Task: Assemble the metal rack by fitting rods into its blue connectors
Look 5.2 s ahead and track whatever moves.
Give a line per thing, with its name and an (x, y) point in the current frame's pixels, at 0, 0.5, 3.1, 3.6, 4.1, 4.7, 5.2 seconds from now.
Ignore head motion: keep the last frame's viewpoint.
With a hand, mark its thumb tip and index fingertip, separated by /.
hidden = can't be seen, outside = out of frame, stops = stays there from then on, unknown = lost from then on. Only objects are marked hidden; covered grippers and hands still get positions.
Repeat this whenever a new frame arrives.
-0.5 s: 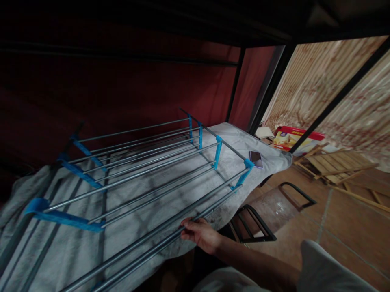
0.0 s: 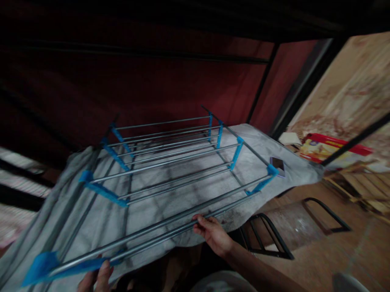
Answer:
long silver metal rod: (192, 225) (200, 224) (197, 211) (193, 216) (194, 216) (192, 217) (195, 224)
metal rack with blue connectors: hidden (178, 178) (186, 160) (184, 162) (185, 163) (184, 165) (181, 173)
right hand: (200, 219)/(197, 220) (200, 224)/(201, 226) (254, 194)/(251, 192) (253, 195)/(249, 188) (252, 197)/(247, 190) (251, 202)/(248, 189) (250, 205)/(251, 192)

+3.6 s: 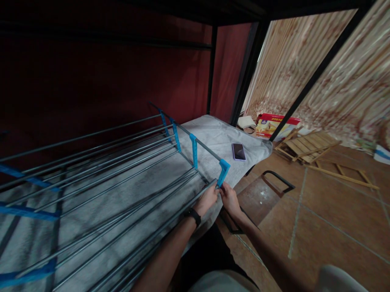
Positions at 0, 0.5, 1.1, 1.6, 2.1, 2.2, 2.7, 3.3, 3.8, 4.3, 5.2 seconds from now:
long silver metal rod: (160, 241) (160, 241) (158, 244) (162, 251) (165, 249) (167, 252) (157, 257) (163, 243) (165, 238) (164, 242) (152, 254)
metal rack with blue connectors: (128, 185) (129, 186) (130, 188) (128, 199) (128, 199) (128, 199) (128, 199) (128, 199) (129, 186) (129, 190) (120, 198)
left hand: (219, 190)/(221, 186) (219, 189)/(222, 182) (211, 207)/(204, 194) (196, 225)/(188, 213) outside outside outside/(140, 277) (191, 217)/(187, 211) (188, 221)/(187, 219) (186, 224)/(190, 219) (187, 226)/(192, 219)
right hand: (220, 191)/(216, 185) (219, 193)/(214, 187) (220, 198)/(215, 186) (220, 200)/(220, 187) (211, 224)/(206, 212) (205, 229)/(199, 218) (185, 233)/(177, 232) (181, 234)/(176, 231) (221, 198)/(220, 190) (218, 194)/(218, 196) (219, 200)/(215, 196)

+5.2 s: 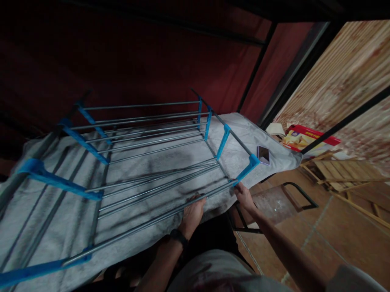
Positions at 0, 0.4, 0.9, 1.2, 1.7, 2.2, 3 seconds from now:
long silver metal rod: (171, 214) (181, 212) (188, 208) stops
metal rack with blue connectors: (158, 161) (164, 164) (164, 164) (164, 164) (167, 163) stops
left hand: (203, 202)/(208, 199) (202, 207)/(206, 203) (190, 220)/(192, 209) (96, 278)/(93, 271) (95, 267)/(89, 259) (100, 264)/(96, 257) (100, 265)/(99, 256)
right hand: (235, 190)/(232, 186) (228, 207)/(226, 199) (202, 213)/(197, 208) (190, 217)/(185, 213) (192, 217)/(184, 214) (193, 216)/(188, 212) (196, 213)/(190, 212)

